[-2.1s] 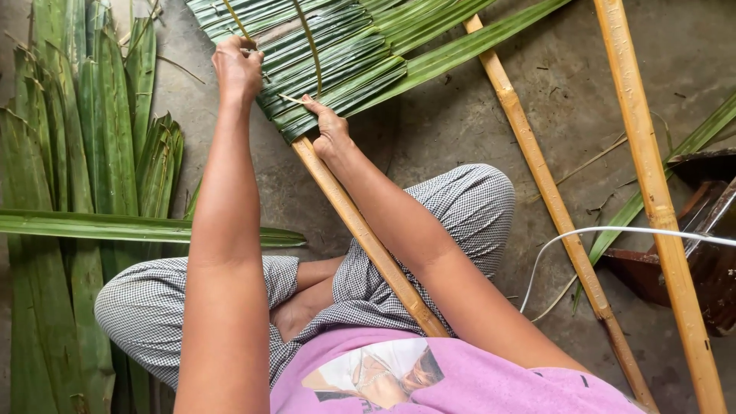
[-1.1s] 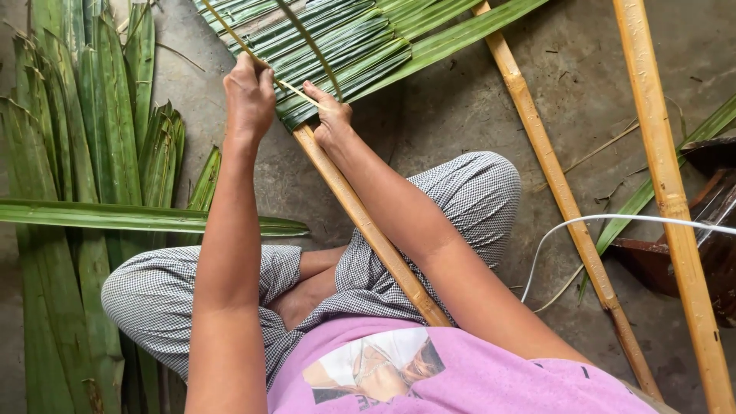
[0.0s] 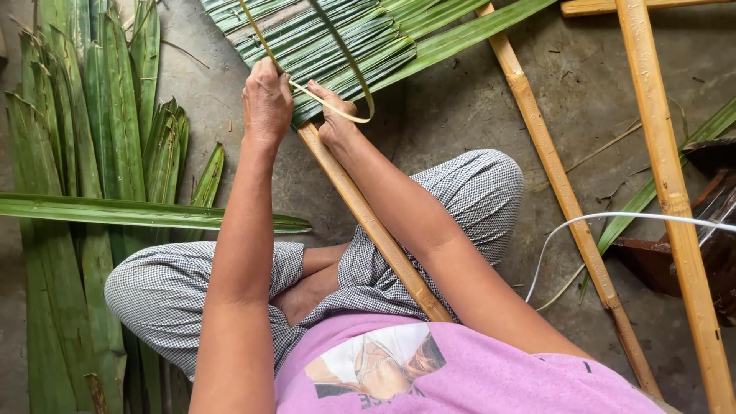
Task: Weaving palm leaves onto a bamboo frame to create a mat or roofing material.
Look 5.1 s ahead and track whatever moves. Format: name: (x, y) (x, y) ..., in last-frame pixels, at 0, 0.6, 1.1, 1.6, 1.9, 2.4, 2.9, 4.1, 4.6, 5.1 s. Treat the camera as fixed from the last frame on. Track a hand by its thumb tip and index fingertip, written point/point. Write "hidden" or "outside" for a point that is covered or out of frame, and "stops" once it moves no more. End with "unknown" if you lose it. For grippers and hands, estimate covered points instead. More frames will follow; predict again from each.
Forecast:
thin binding strip: (363, 85) (385, 132) (386, 121) (306, 74) (365, 55) (364, 57) (381, 45) (385, 55) stops
left hand: (281, 77)/(278, 77) (281, 70)/(277, 75) (292, 115)/(292, 98) (319, 151)/(313, 141) (252, 123)/(263, 111) (312, 124)/(310, 127) (311, 112)/(310, 122) (313, 107)/(316, 113) (313, 118)/(312, 130) (314, 114)/(314, 128)
right hand: (310, 83)/(311, 88) (312, 83)/(312, 86) (305, 69)/(312, 82) (309, 70)/(322, 77) (309, 70)/(318, 74) (313, 70)/(322, 79) (312, 74)/(327, 82) stops

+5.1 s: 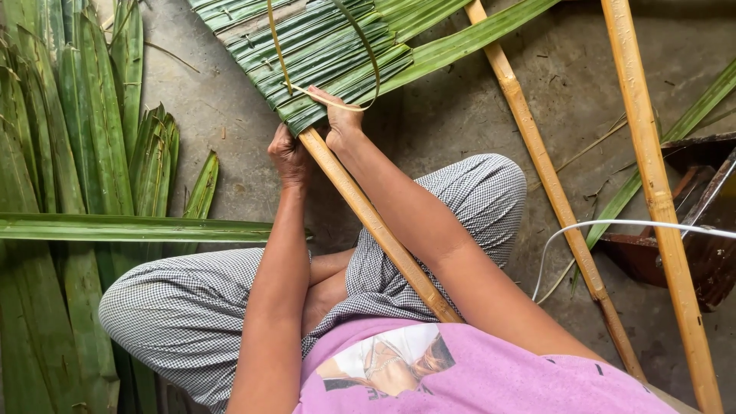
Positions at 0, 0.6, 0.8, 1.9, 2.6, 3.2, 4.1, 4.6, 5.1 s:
thin binding strip: (374, 63) (374, 67) (370, 67) (331, 58) (281, 55) (284, 29) (283, 45) (290, 41) (294, 49)
left hand: (307, 122)/(308, 136) (306, 121)/(310, 128) (310, 124)/(311, 129) (287, 87)/(289, 87) outside (272, 29)/(269, 32) (277, 58)/(279, 43) (255, 55)/(253, 38) (311, 103)/(309, 106)

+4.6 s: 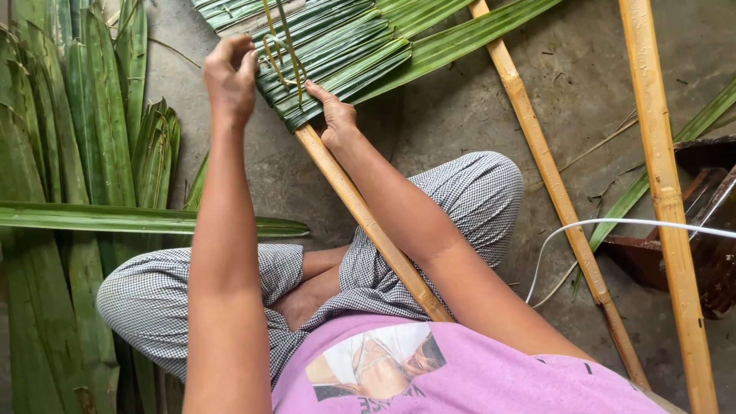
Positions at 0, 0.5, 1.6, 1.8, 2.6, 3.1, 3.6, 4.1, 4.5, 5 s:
thin binding strip: (287, 40) (291, 48) (335, 58) (364, 85) (392, 91) (320, 69) stops
bamboo pole with stitched leaf panel: (304, 129) (315, 137) (305, 131) (306, 129) (309, 130) (310, 122) (303, 103) (299, 98) stops
left hand: (253, 54)/(252, 37) (308, 103)/(306, 105) (340, 127)/(354, 120) (365, 165)/(380, 159) (383, 186)/(392, 185) (372, 203)/(327, 167) (382, 202)/(327, 168) (270, 190)/(265, 167) (202, 208)/(203, 210) (203, 215)/(201, 209)
right hand: (309, 86)/(310, 86) (303, 79)/(318, 102) (304, 82)/(297, 100) (302, 79)/(296, 102) (301, 81)/(302, 100) (306, 74)/(295, 89) (301, 64)/(287, 75) (323, 69)/(305, 89) (352, 112)/(353, 113) (354, 90)/(359, 105)

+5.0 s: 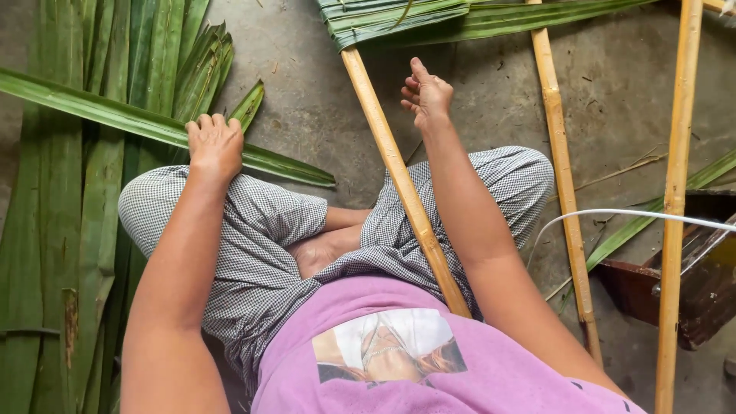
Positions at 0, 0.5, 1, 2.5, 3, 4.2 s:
long green palm leaves: (144, 122) (102, 159) (111, 165) (109, 163) (112, 162) (103, 144)
left hand: (227, 144)/(226, 138) (146, 68)/(150, 74) (142, 60)/(139, 67) (162, 99)/(141, 100) (176, 98)/(157, 102) (126, 100)/(125, 63)

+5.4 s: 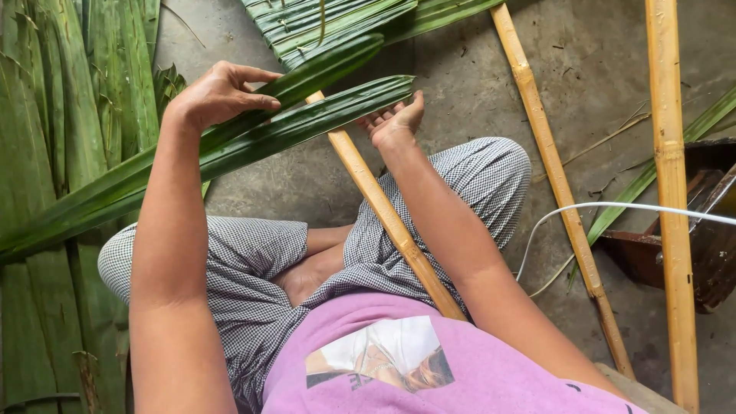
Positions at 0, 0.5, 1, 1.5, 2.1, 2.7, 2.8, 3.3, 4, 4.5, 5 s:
long green palm leaves: (144, 178) (156, 174) (166, 175) (180, 150) (201, 146) (201, 148) (199, 148) (200, 150) (198, 157) (192, 155) (195, 174)
left hand: (275, 110)/(282, 77) (293, 121)/(302, 92) (298, 120)/(301, 92) (309, 120)/(287, 78) (314, 112)/(302, 78) (314, 114)/(303, 80) (315, 113)/(304, 78) (314, 111)/(307, 76) (317, 111)/(310, 82) (281, 93)/(273, 99) (297, 85)/(286, 106)
right hand: (422, 95)/(385, 89) (426, 79)/(399, 72) (378, 72)/(386, 79) (403, 42)/(412, 56) (411, 26)/(410, 32) (330, 74)/(329, 75) (330, 72)/(329, 70) (332, 71)/(331, 71) (318, 69)/(335, 77) stops

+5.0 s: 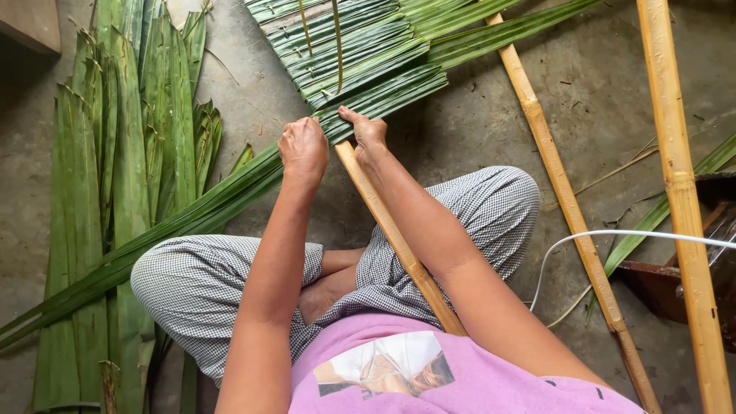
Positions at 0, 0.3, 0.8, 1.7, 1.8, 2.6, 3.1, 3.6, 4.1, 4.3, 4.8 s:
long green palm leaves: (224, 199) (230, 204) (249, 210) (269, 212) (271, 216) (452, 66) (451, 69) (449, 105) (448, 93) (446, 89) (445, 78)
left hand: (318, 119)/(308, 138) (320, 118)/(314, 136) (338, 117)/(324, 131) (332, 112)/(325, 117) (331, 111)/(326, 117) (327, 120)/(324, 122) (322, 120)/(324, 120) (306, 133)/(300, 118) (309, 130)/(299, 111) (311, 128)/(300, 108) (315, 128)/(298, 112)
right hand: (338, 105)/(354, 112) (339, 106)/(356, 112) (341, 108)/(358, 114) (358, 100)/(338, 127) (353, 104)/(344, 119) (382, 83)/(388, 103) (391, 83)/(398, 113) (390, 92)/(401, 112) (389, 86)/(396, 103) (386, 84)/(392, 100) (390, 81)/(384, 92)

